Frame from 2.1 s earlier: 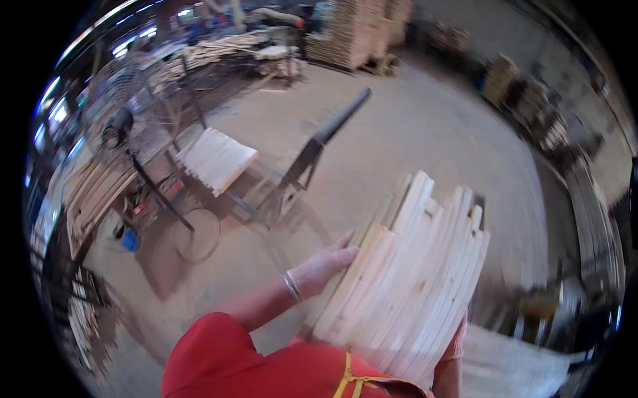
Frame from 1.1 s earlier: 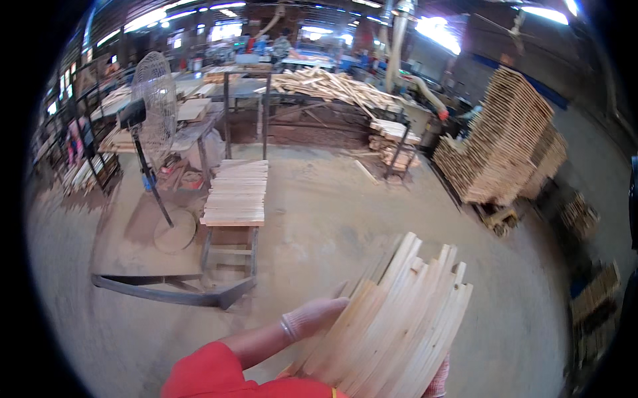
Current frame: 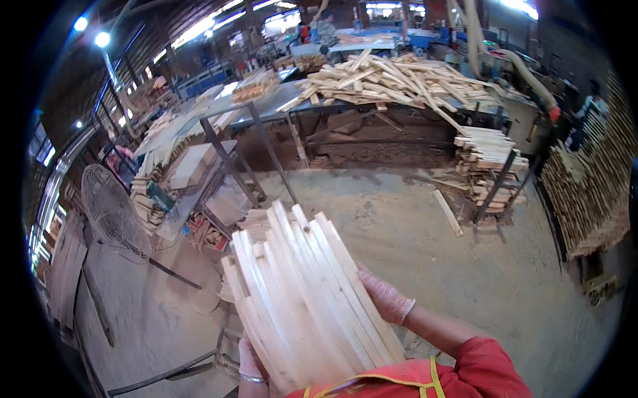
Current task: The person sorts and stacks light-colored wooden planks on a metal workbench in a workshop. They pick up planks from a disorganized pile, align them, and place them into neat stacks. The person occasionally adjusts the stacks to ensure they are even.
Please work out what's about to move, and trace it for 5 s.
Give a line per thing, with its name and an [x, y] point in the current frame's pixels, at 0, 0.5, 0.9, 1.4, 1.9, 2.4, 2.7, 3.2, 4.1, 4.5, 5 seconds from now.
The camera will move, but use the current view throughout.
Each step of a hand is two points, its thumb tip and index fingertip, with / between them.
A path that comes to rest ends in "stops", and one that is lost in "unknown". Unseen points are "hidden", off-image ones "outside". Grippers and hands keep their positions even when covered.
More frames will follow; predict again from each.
bundle of light wooden planks: [307, 298] [328, 145] [309, 112] [290, 90] [279, 88] [279, 82] stops
light wooden plank: hidden hidden hidden hidden hidden hidden hidden hidden [289, 94] [259, 106] [261, 107]
left hand: [245, 325]/[263, 319] [285, 176]/[297, 176] [280, 135]/[287, 138] [270, 100]/[275, 102] [263, 94]/[267, 99] [271, 86]/[276, 90] [270, 83]/[273, 87] [260, 98]/[259, 100] [290, 98]/[291, 100] [258, 110]/[258, 113] [260, 110]/[260, 112]
right hand: [354, 276]/[341, 268] [362, 130]/[354, 137] [330, 102]/[326, 111] [313, 88]/[310, 96] [297, 86]/[295, 92] [293, 78]/[292, 83] [294, 81]/[296, 84] [298, 86]/[304, 86] [340, 68]/[347, 65] [280, 103]/[285, 104] [263, 113]/[269, 114]

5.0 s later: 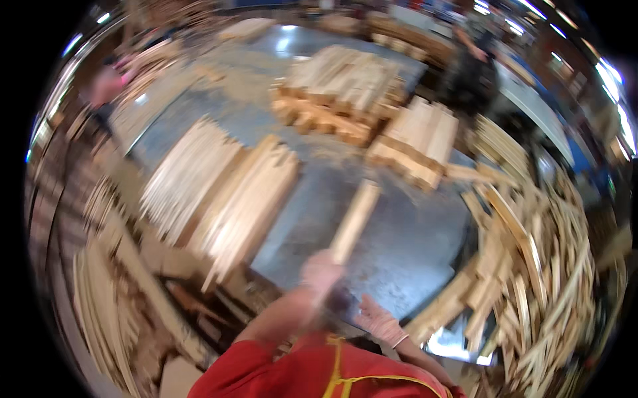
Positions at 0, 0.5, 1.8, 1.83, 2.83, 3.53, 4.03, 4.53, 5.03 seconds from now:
light wooden plank: hidden hidden [418, 287] [401, 283] [395, 279] [378, 270] hidden hidden hidden
light wooden plank: hidden hidden hidden hidden hidden hidden [512, 313] [524, 336] [483, 317]
left hand: [339, 266]/[335, 262] [267, 234]/[261, 217] [424, 311]/[421, 292] [406, 304]/[403, 287] [401, 301]/[392, 271] [367, 301]/[362, 284] [275, 250]/[274, 235] [470, 350]/[473, 335] [483, 338]/[482, 333]
right hand: [353, 319]/[362, 297] [503, 320]/[507, 312] [405, 331]/[421, 310] [417, 331]/[433, 312] [515, 313]/[522, 297] [391, 274]/[395, 265] [486, 339]/[491, 335] [507, 358]/[518, 349] [532, 326]/[535, 315]

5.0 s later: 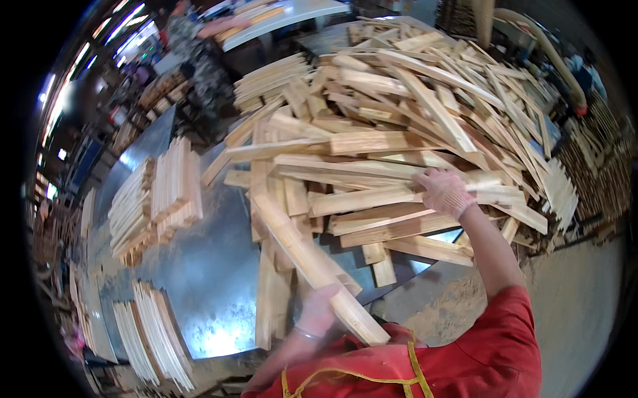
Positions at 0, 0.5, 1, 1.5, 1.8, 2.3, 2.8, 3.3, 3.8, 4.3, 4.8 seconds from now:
light wooden plank: [314, 267] [242, 295] [232, 296] hidden hidden hidden hidden hidden hidden hidden hidden
light wooden plank: [404, 196] [321, 263] [235, 291] hidden hidden hidden hidden hidden hidden hidden hidden
long light wooden plank: hidden hidden hidden [383, 183] [389, 184] [264, 254] [200, 313] [213, 265] hidden hidden hidden
light wooden plank: hidden hidden hidden [355, 162] [354, 161] [268, 237] [233, 292] [204, 305] [216, 308] [186, 313] [182, 342]
left hand: [337, 286]/[343, 277] [257, 308]/[264, 300] [242, 306]/[243, 307] [192, 357]/[176, 346] [211, 334]/[189, 320] [293, 293]/[295, 273] [218, 334]/[224, 320] [222, 321]/[219, 308] [232, 325]/[212, 317] [206, 351]/[194, 342] [198, 345]/[183, 334]
right hand: [426, 198]/[419, 183] [335, 281]/[339, 275] [237, 303]/[241, 308] [368, 199]/[372, 166] [392, 200]/[384, 158] [292, 273]/[295, 249] [251, 318]/[251, 301] [253, 342]/[254, 335] [417, 276]/[417, 237] [438, 271]/[439, 250] [377, 256]/[380, 230]

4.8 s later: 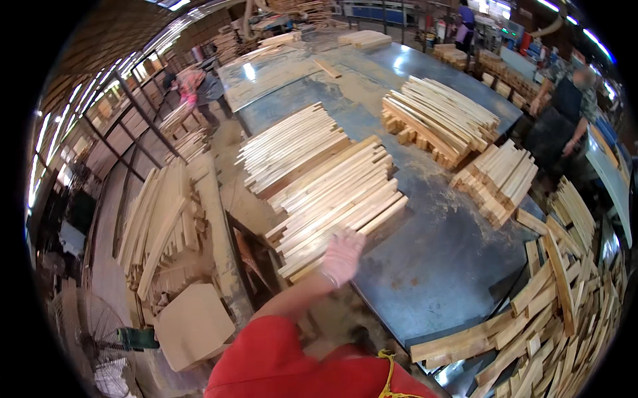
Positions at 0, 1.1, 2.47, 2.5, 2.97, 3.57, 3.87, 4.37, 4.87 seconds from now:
wide wooden plank: [459, 343] [472, 336] [435, 285] [433, 283] [415, 273] hidden hidden hidden hidden
light wooden plank: [551, 284] [551, 284] [553, 285] [554, 286] [482, 310] [444, 317] [430, 315] [441, 280] hidden
tan wooden plank: [560, 281] [560, 281] [560, 281] [560, 281] [560, 281] [560, 281] [493, 266] [443, 292] hidden
left hand: [357, 263]/[361, 239] [445, 348]/[452, 316] [397, 317]/[408, 288] [395, 315]/[404, 287] [400, 303]/[398, 288] [402, 322]/[404, 292] [398, 333]/[413, 309] [411, 322]/[404, 313] [380, 282]/[388, 264]
right hand: [506, 396]/[522, 388] outside [535, 304]/[543, 312] [534, 302]/[542, 311] [469, 316]/[467, 312] [419, 339]/[422, 334] [478, 302]/[497, 288] [386, 335]/[395, 328] [409, 338]/[409, 326]

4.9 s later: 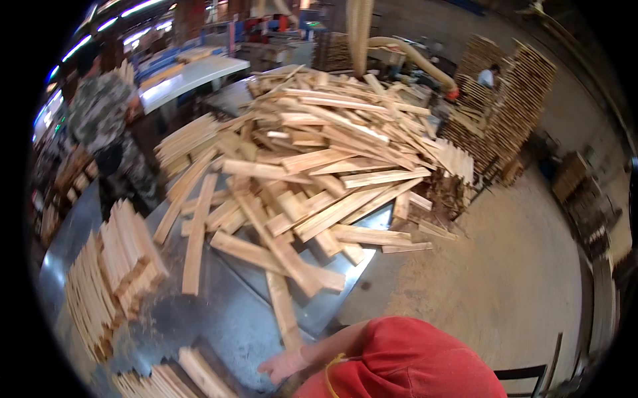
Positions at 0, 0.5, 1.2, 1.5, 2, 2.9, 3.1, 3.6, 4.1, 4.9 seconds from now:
light wooden plank: [283, 308] [276, 284] [229, 360] [221, 375] [222, 373] hidden hidden hidden hidden hidden
tan wooden plank: hidden hidden [220, 359] [225, 361] [202, 368] hidden hidden hidden hidden hidden
light wooden plank: [371, 236] [365, 237] [308, 298] [243, 324] [182, 366] hidden hidden hidden hidden hidden
long wooden plank: hidden hidden [228, 261] [228, 261] [228, 261] [228, 261] [225, 252] [235, 283] [209, 350] hidden
light wooden plank: hidden hidden hidden hidden hidden [262, 194] [269, 195] [266, 278] [230, 367] hidden
tan wooden plank: hidden hidden hidden hidden hidden hidden hidden [232, 162] [232, 162] [214, 164]
left hand: [236, 396]/[216, 391] [292, 312]/[262, 299] [266, 393]/[268, 386] outside outside/[254, 397] [223, 384]/[195, 378] [234, 313]/[205, 297] [277, 357]/[271, 351] [261, 397]/outside [241, 324]/[213, 315]
right hand: [276, 382]/[266, 376] [379, 246]/[377, 227] [364, 315]/[349, 289] [287, 337]/[274, 310] [251, 378]/[227, 355] [248, 229]/[250, 211] [266, 212]/[277, 193] [289, 328]/[279, 312] [278, 332]/[269, 329] [212, 208]/[214, 211]

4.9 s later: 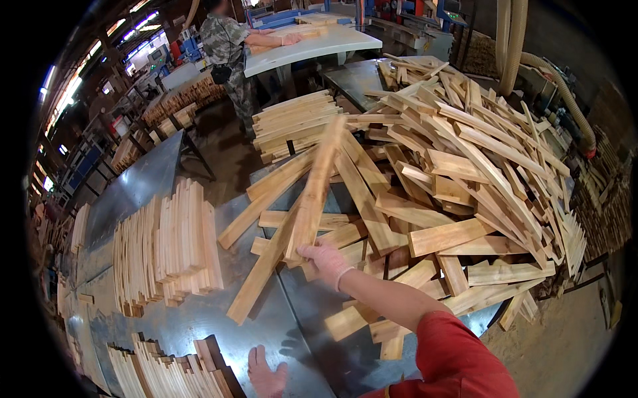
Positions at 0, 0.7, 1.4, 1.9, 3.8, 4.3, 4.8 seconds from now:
tan wooden plank: [317, 189] [257, 292] [242, 376] hidden hidden hidden hidden
long wooden plank: [264, 267] [253, 293] [217, 376] hidden hidden hidden hidden
light wooden plank: [379, 301] [379, 301] [379, 301] [379, 301] [271, 363] [256, 383] hidden
wide wooden plank: [451, 235] [451, 235] [451, 235] [451, 235] [453, 229] [319, 384] [252, 389]
light wooden plank: hidden hidden hidden hidden [422, 211] [329, 329] [239, 386]
left hand: [285, 368]/[259, 349] [272, 351]/[276, 341] [258, 393]/[241, 383] [258, 360]/[238, 346] outside/[259, 390] outside outside
right hand: [300, 242]/[302, 245] [360, 227]/[370, 202] outside [422, 333]/[425, 336] [468, 218]/[459, 220] [330, 396]/[335, 387] outside

